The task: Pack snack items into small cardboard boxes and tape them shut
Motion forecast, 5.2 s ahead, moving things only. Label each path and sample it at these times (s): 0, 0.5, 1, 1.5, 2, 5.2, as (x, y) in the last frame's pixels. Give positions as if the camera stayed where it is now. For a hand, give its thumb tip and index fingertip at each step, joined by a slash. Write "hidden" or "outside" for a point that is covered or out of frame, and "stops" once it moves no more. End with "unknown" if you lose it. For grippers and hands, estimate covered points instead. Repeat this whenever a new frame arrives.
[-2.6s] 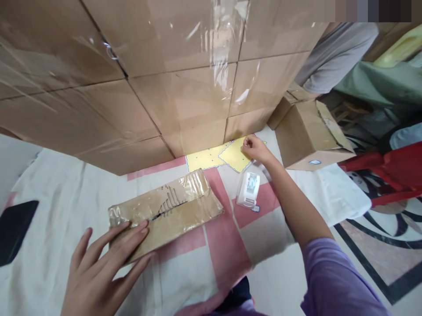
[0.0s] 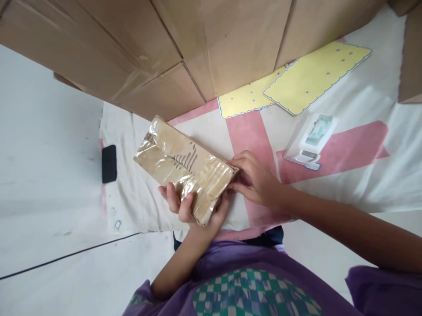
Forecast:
small taped cardboard box with black print: (185, 169) (189, 163) outside outside outside (398, 188)
right hand: (227, 186)/(224, 167) (224, 191)/(223, 155) unknown

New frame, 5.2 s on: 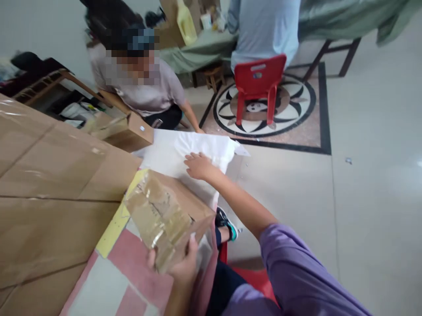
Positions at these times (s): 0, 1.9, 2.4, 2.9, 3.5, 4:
small taped cardboard box with black print: (168, 219) (161, 215) (159, 213) (153, 215) (163, 212) (162, 211)
left hand: (190, 232)/(160, 229) (184, 242)/(150, 238) (185, 244)/(141, 244) (176, 238)/(145, 240) (187, 238)/(154, 232) (182, 238)/(152, 234)
right hand: (189, 170)/(185, 164) (246, 205)/(246, 202) (237, 231)/(238, 228) (237, 234)/(237, 230) (239, 235)/(240, 230) (235, 229)/(236, 228)

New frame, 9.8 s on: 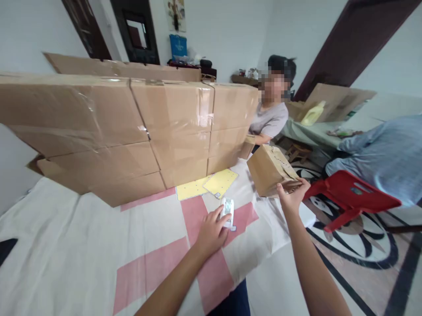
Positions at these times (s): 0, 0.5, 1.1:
small taped cardboard box with black print: (272, 170) (244, 162) (190, 178)
left hand: (225, 229)/(231, 216) (214, 212)/(214, 210) (89, 178)/(52, 175)
right hand: (275, 185)/(295, 180) (242, 165)/(247, 162) (71, 178)/(87, 163)

